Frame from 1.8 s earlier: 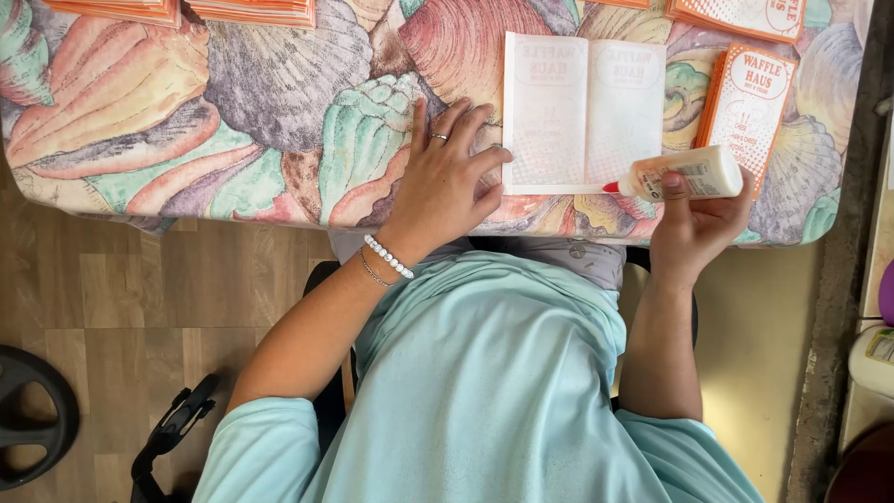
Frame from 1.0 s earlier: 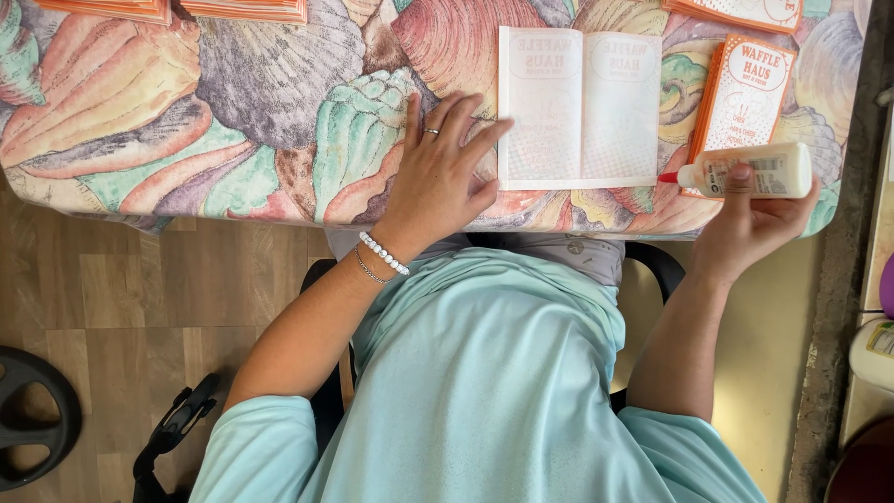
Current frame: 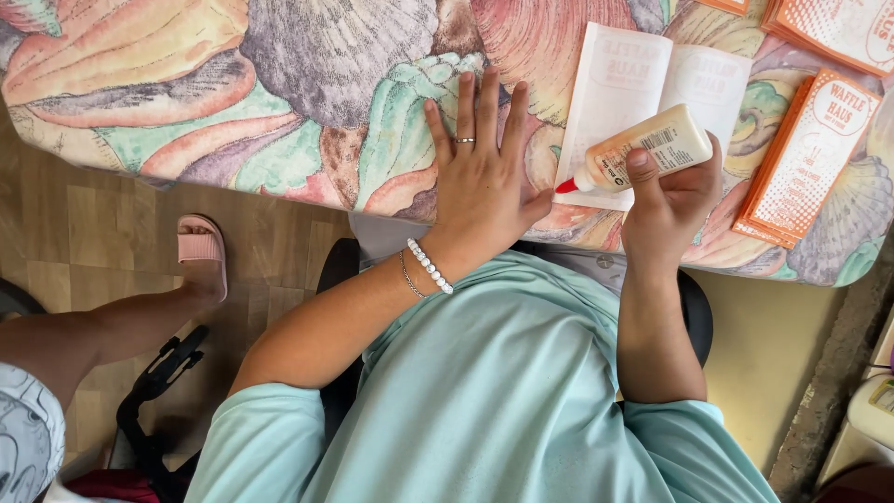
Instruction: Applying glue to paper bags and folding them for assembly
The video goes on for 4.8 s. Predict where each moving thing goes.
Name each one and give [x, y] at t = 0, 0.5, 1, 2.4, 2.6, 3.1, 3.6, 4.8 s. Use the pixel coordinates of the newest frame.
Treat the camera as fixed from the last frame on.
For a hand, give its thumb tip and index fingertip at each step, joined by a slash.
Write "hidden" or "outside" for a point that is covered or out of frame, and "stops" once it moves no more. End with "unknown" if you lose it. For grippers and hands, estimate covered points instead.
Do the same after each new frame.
white glue bottle with red tip: [643, 149] [649, 114] [666, 49] outside outside [855, 236] [881, 239] [881, 239]
orange and white Waffle Haus paper bag: [651, 112] [651, 112] [651, 112] [651, 112] [647, 132] [665, 170] [796, 293] [694, 210]
left hand: [551, 197]/[523, 87] [546, 198]/[522, 88] [547, 197]/[526, 89] [658, 116]/outside [640, 113]/[766, 7] [676, 74]/[754, 50] [786, 222]/[881, 247] [644, 199]/[642, 206]
right hand: [637, 147]/[665, 147] [639, 106]/[671, 100] [657, 36]/[687, 44] outside outside [869, 246]/[878, 255] [890, 231]/outside [868, 303]/outside

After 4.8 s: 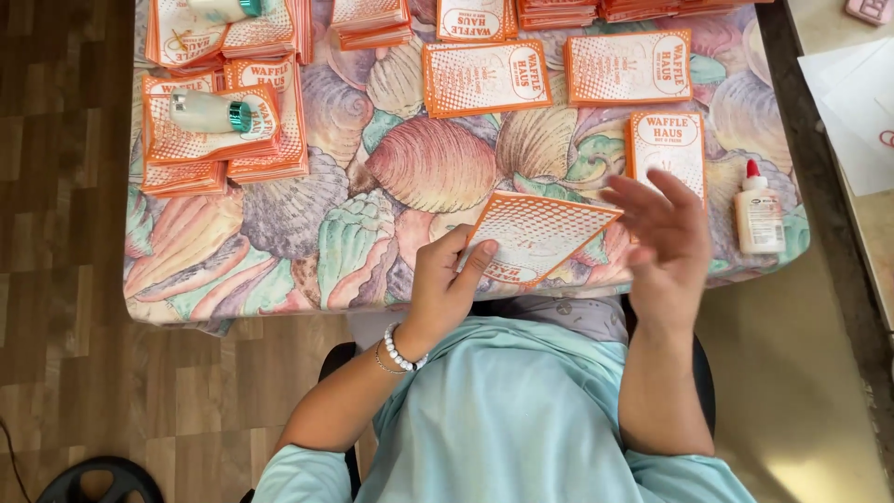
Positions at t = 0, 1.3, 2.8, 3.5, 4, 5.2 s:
orange and white Waffle Haus paper bag: [538, 240] [538, 251] [535, 291] [517, 286] [501, 207] [541, 264]
left hand: [485, 244]/[493, 249] [499, 223]/[498, 218] [490, 269]/[488, 265] [488, 271]/[485, 273] [415, 206]/[414, 203] [467, 228]/[468, 225]
right hand: [635, 261]/[653, 170] [577, 225]/[639, 157] [591, 260]/[657, 203] [523, 261]/[538, 258] [631, 244]/[604, 249] [613, 227]/[660, 191]

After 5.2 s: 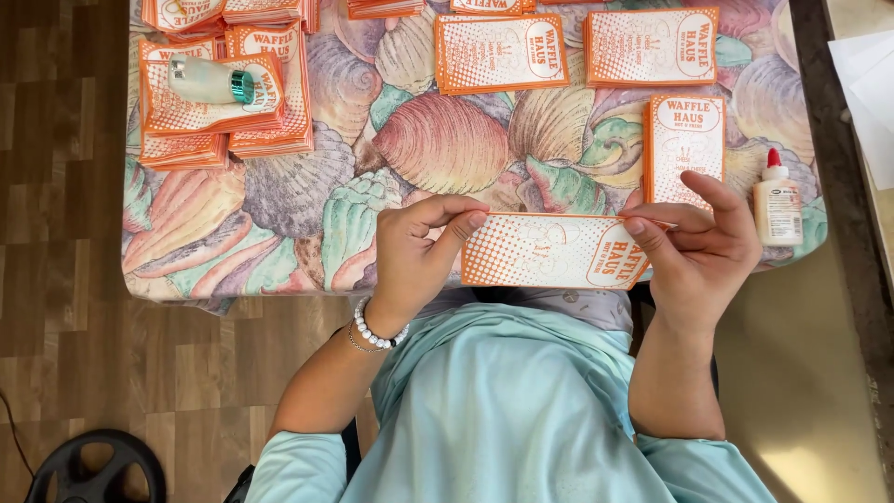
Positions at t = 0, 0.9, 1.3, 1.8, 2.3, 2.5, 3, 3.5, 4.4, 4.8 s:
orange and white Waffle Haus paper bag: [553, 251] [548, 248] [555, 249] [529, 246] [522, 272] [535, 271] [550, 268] [557, 262] [594, 237] [589, 236]
left hand: [481, 213]/[481, 210] [464, 210]/[465, 208] [474, 217]/[472, 198] [487, 224]/[489, 221] [501, 236]/[506, 239] [506, 239]/[513, 242] [477, 236]/[475, 234] [450, 227]/[457, 230] [557, 212]/[550, 207] [545, 214]/[539, 213]
right hand: [631, 216]/[683, 180] [646, 216]/[712, 167] [651, 205]/[723, 157] [524, 242]/[544, 200] [526, 235]/[538, 239] [551, 242]/[560, 245] [647, 234]/[640, 233] [649, 219]/[679, 192] [661, 215]/[701, 183] [665, 208]/[693, 172]

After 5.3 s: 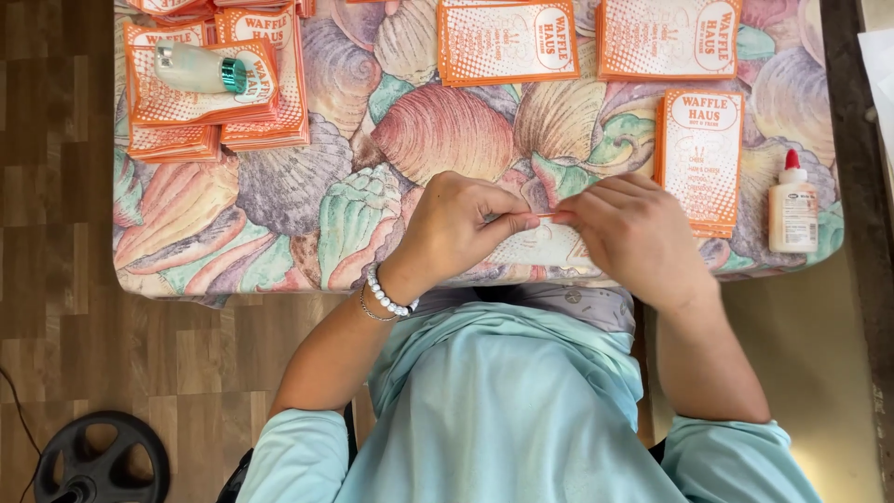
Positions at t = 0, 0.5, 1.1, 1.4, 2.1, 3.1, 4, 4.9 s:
orange and white Waffle Haus paper bag: [552, 243] [553, 288] [675, 203] [706, 162] [710, 159] [679, 174] hidden hidden
small stack of orange and white paper bags: [700, 162] [700, 162] [700, 162] [700, 162] [700, 162] [673, 180] [706, 144] [628, 180]
orange and white Waffle Haus paper bag: [507, 41] [507, 41] [507, 41] [507, 41] [511, 50] [502, 60] stops
left hand: [533, 218]/[537, 217] [514, 231]/[519, 219] [495, 169]/[498, 140] [461, 96]/[480, 85] [497, 112]/[494, 5] [661, 182]/[640, 151] [635, 146]/[644, 144] [574, 152]/[583, 155]
right hand: [561, 210]/[568, 213] [676, 222]/[649, 143] [708, 182]/[778, 118] [737, 149]/[821, 106] [564, 150]/[587, 119] [692, 162]/[713, 151] [702, 165]/[754, 124] [680, 184]/[706, 133]

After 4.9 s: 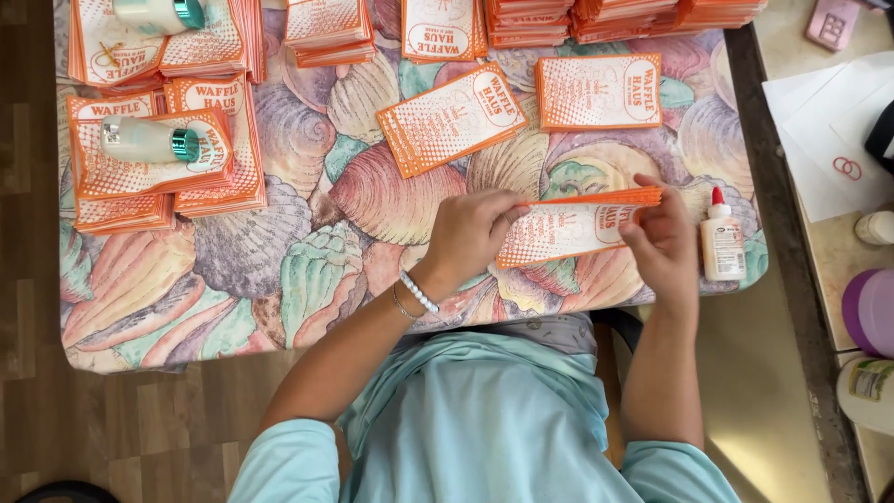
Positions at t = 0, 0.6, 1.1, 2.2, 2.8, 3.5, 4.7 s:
small stack of orange and white paper bags: [576, 228] [618, 82] [610, 85] stops
orange and white Waffle Haus paper bag: [451, 119] [463, 121] [466, 132] [571, 213] stops
orange and white Waffle Haus paper bag: hidden hidden hidden [462, 244] [511, 220] [523, 219] [523, 219]
orange and white Waffle Haus paper bag: hidden hidden hidden hidden [423, 250] [449, 239] [453, 238]
orange and white Waffle Haus paper bag: hidden hidden hidden [411, 221] [375, 239] [285, 266] [301, 268]
left hand: [524, 206]/[533, 208] [457, 174]/[438, 64] [459, 187]/[455, 74] [453, 252]/[444, 241] [415, 258]/[374, 235] [300, 286]/[222, 237] [384, 315]/[374, 267]
right hand: [624, 227]/[642, 180] [657, 83]/[658, 77] [624, 131]/[641, 116] [507, 242]/[563, 193] [469, 254]/[485, 214] [493, 255]/[474, 239] [432, 298]/[434, 255]

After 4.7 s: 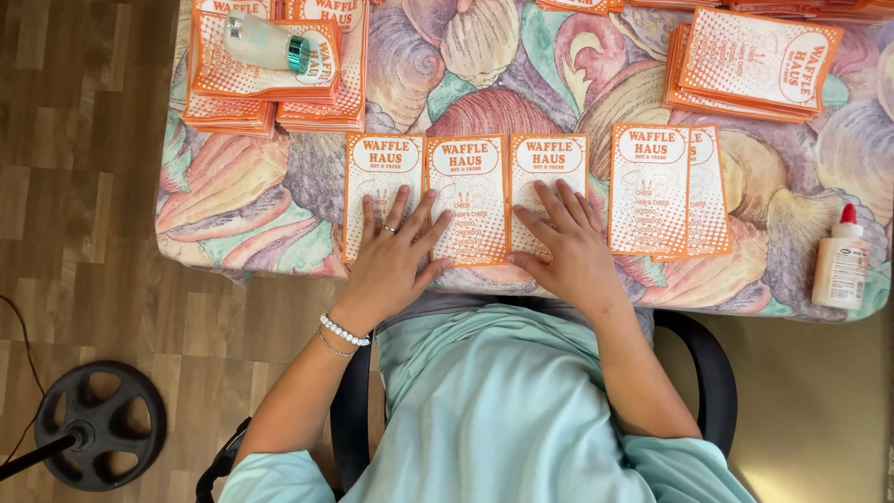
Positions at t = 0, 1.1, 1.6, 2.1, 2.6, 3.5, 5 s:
white glue bottle with red tip: [841, 265] [841, 265] [841, 265] [841, 265] [841, 265] [841, 259] [840, 314]
orange and white Waffle Haus paper bag: [703, 191] [731, 202] [718, 201] [736, 188] [708, 190] [703, 196] [703, 196]
left hand: [454, 262]/[453, 213] [604, 291]/[616, 267] [655, 301]/[689, 257] [633, 237]/[699, 215] [599, 241]/[616, 238] [597, 276]/[625, 253] [598, 269]/[617, 260]
right hand: [505, 257]/[516, 213] [713, 229]/[739, 204] [713, 250]/[745, 256] [700, 255]/[728, 217] [690, 250]/[690, 236] [804, 271]/[860, 249] [717, 290]/[783, 280]

